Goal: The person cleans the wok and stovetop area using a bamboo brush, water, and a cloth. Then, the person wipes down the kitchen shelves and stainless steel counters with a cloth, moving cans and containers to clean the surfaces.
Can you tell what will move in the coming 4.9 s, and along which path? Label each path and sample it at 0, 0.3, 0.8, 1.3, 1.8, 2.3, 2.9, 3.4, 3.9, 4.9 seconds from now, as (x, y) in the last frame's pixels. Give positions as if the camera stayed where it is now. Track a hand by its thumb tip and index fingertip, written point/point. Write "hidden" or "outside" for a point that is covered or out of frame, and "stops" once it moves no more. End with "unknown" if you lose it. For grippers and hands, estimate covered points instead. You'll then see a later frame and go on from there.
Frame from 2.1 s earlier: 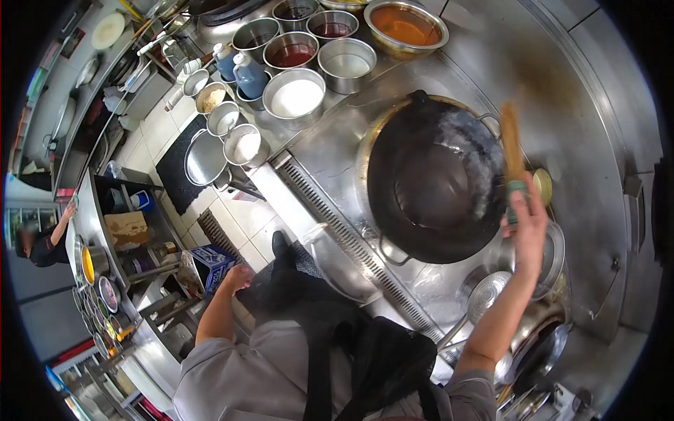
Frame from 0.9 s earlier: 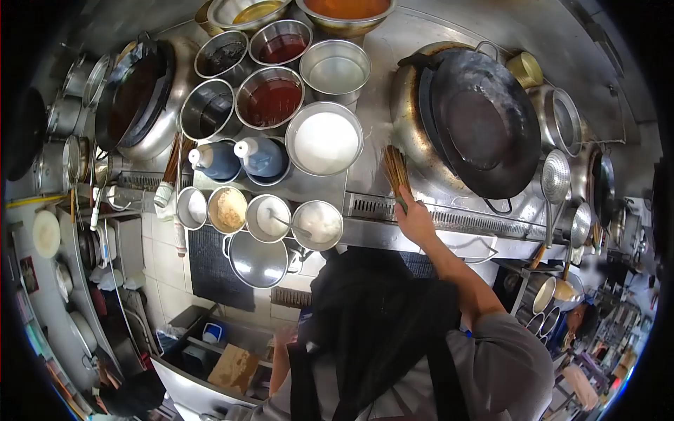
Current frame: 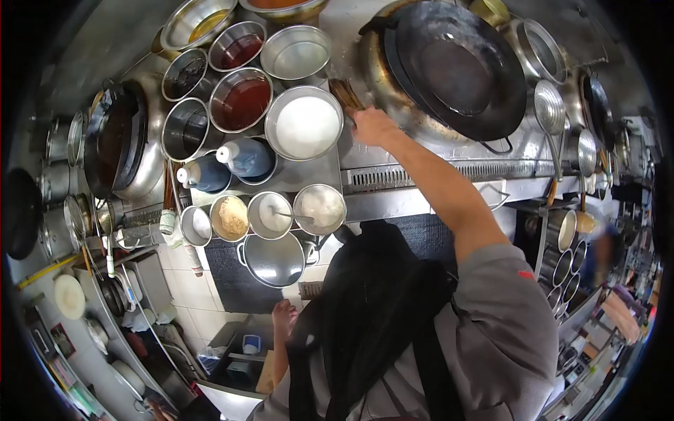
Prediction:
bamboo brush with green band: (349, 103) (387, 164) (397, 160) (385, 125) (443, 164) (439, 167) (450, 163) (380, 167) (530, 161) (526, 139)
left hand: (285, 301)/(287, 298) (283, 295)/(286, 295) (284, 288)/(287, 293) (285, 289)/(288, 293) (285, 285)/(286, 285) (283, 284)/(283, 285) (279, 279)/(280, 279) (298, 282)/(298, 283) (341, 299)/(340, 298) (385, 272)/(384, 271)
right hand: (359, 130)/(351, 114) (416, 177)/(395, 163) (420, 172)/(403, 150) (402, 143)/(396, 124) (455, 185)/(450, 160) (463, 190)/(450, 166) (473, 183)/(459, 163) (412, 178)/(392, 165) (544, 182)/(541, 162) (531, 157)/(535, 145)

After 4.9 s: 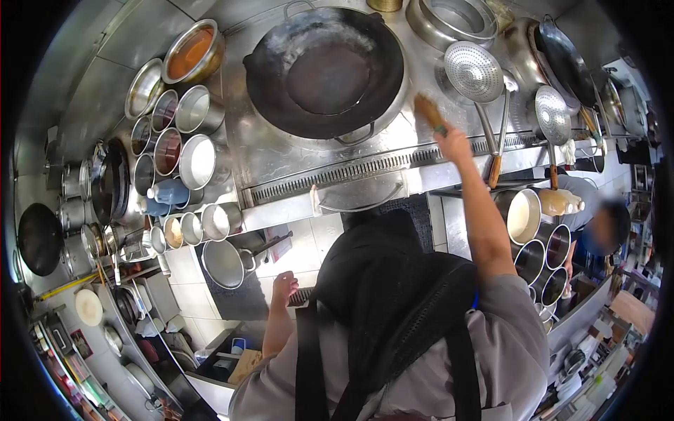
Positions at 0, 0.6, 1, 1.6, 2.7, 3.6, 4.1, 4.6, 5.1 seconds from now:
bamboo brush with green band: (432, 116) (450, 117) (433, 97) (452, 124) (442, 149) stops
perforated skimmer with steel handle: (477, 86) (477, 86) (477, 86) (477, 86) (469, 73) (221, 170) (194, 193) (253, 193) (267, 178)
round fine-mesh strainer: hidden hidden (459, 97) (459, 97) (459, 97) (467, 72) (270, 182) (289, 177) hidden
left hand: (291, 273)/(292, 273) (286, 252)/(286, 253) (303, 252)/(305, 252) (361, 229)/(356, 233) (485, 126)/(478, 126) (279, 239)/(275, 233) (247, 274)/(243, 266) (278, 257)/(278, 254) (278, 231)/(282, 233)
right hand: (436, 135)/(444, 119) (450, 140)/(459, 128) (438, 115)/(445, 99) (463, 152)/(469, 132) (514, 103)/(511, 112) (487, 96)/(489, 98) (292, 165)/(296, 155) (296, 165)/(298, 163) (460, 157)/(461, 157)

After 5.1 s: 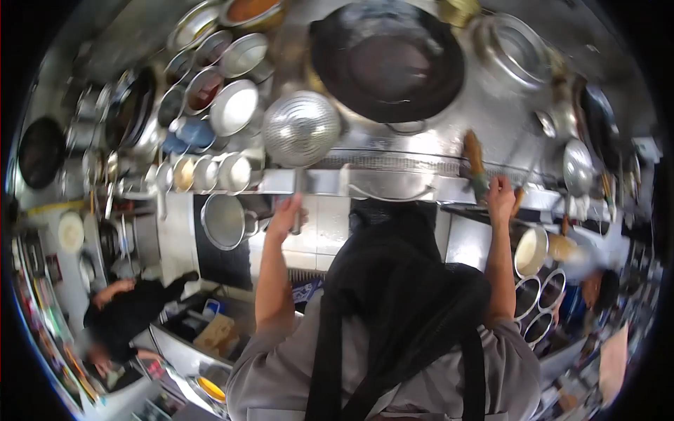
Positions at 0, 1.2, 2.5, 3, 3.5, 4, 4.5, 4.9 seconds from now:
steel ladle with wooden handle: (533, 163) (541, 82) (544, 78) (527, 22) (541, 70) (539, 75) (518, 23) (532, 56)
left hand: (300, 199)/(302, 203) (462, 132)/(452, 131) (464, 141)/(459, 136) (482, 139)/(476, 134) (482, 138)/(476, 133) (497, 136)/(491, 131) (487, 129)/(480, 126) (497, 123)/(491, 118)
right hand: (494, 178)/(493, 178) (535, 80)/(535, 86) (541, 74)/(544, 79) (519, 14)/(523, 18) (538, 73)/(542, 72) (540, 75)/(544, 79) (517, 16)/(519, 21) (530, 63)/(534, 60)

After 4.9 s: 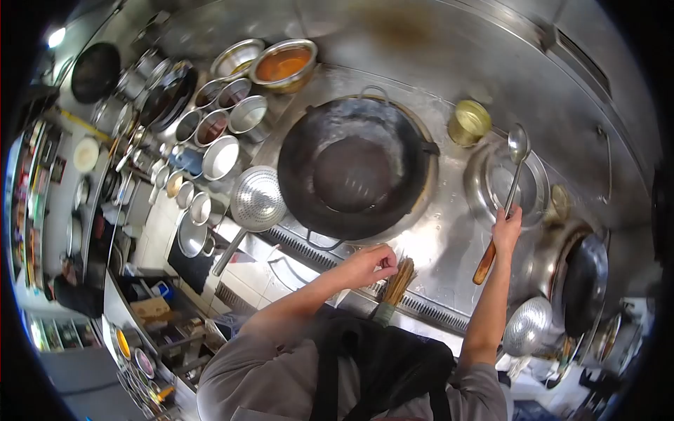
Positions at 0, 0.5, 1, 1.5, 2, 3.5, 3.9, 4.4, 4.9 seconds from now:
steel ladle with wooden handle: (508, 202) (515, 223) (495, 235) (487, 219) (494, 240) (446, 287) (512, 234) (509, 226) (467, 249)
left hand: (394, 272)/(390, 265) (475, 240)/(473, 233) (517, 209)/(503, 192) (524, 189)/(517, 183) (438, 216)/(430, 213) (260, 263)/(260, 260) (284, 255)/(284, 250) (341, 213)/(342, 208) (409, 172)/(409, 166)
right hand: (501, 210)/(510, 206) (514, 220)/(511, 226) (478, 252)/(480, 245) (471, 238)/(476, 235) (476, 266)/(489, 254) (432, 300)/(450, 291) (506, 236)/(509, 232) (511, 230)/(509, 230) (480, 263)/(475, 246)

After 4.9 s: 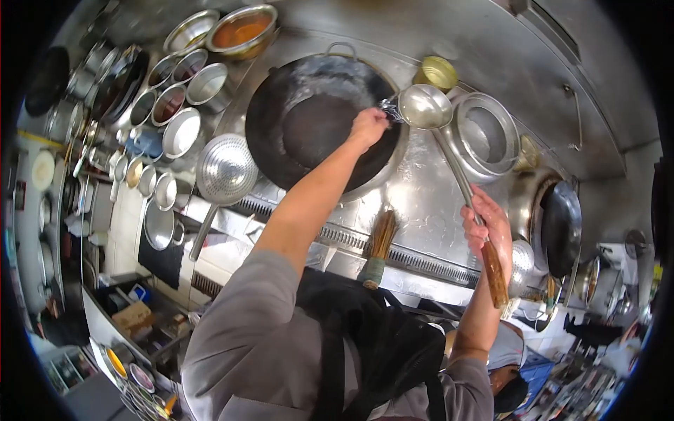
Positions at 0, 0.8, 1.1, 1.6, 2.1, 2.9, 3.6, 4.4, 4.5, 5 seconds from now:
bamboo brush with green band: (379, 248) (379, 248) (379, 248) (381, 246) (389, 235) (385, 242) stops
steel ladle with wooden handle: (461, 187) (429, 225) (413, 220) (412, 222) (428, 221) (415, 229) hidden hidden hidden (419, 227)
white cloth with red stripes: hidden hidden hidden hidden hidden outside outside outside outside (213, 373)
left hand: (385, 122)/(384, 117) (255, 146)/(258, 140) (243, 166)/(240, 162) (381, 284)/(374, 242) (377, 221)/(394, 205) (262, 288)/(257, 290) outside outside outside (204, 392)/(203, 391)
right hand: (477, 199)/(468, 185) (420, 245)/(433, 227) (402, 243)/(417, 226) (400, 237)/(418, 222) (406, 222)/(432, 221) (393, 231)/(409, 221) (211, 354)/(206, 348) outside outside (221, 352)/(206, 341)

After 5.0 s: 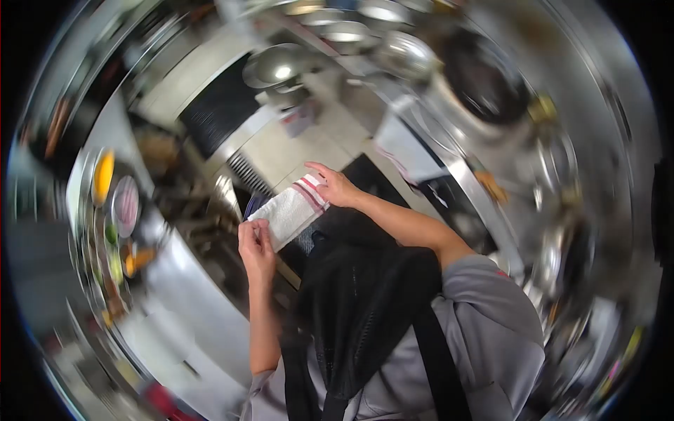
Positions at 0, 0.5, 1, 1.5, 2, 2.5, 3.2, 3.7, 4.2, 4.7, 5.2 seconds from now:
white cloth with red stripes: (289, 210) (479, 190) (484, 194) (512, 255) (515, 267) (478, 206) (495, 174) (529, 179) (582, 215) (552, 218) (569, 224)
left hand: (264, 226)/(265, 223) (469, 174)/(476, 172) (472, 148)/(478, 148) (495, 148)/(499, 150) (504, 155)/(505, 155) (479, 131)/(484, 135) (512, 140)/(510, 171) (541, 179)/(540, 174) (588, 224)/(592, 215) (561, 226)/(563, 221) (584, 228)/(585, 227)
right hand: (321, 188)/(308, 167) (496, 210)/(499, 201) (478, 176)/(493, 181) (520, 245)/(524, 261) (524, 269)/(504, 270) (488, 204)/(470, 215) (504, 178)/(504, 188) (531, 174)/(528, 181) (584, 224)/(580, 205) (548, 212)/(549, 217) (576, 229)/(570, 216)

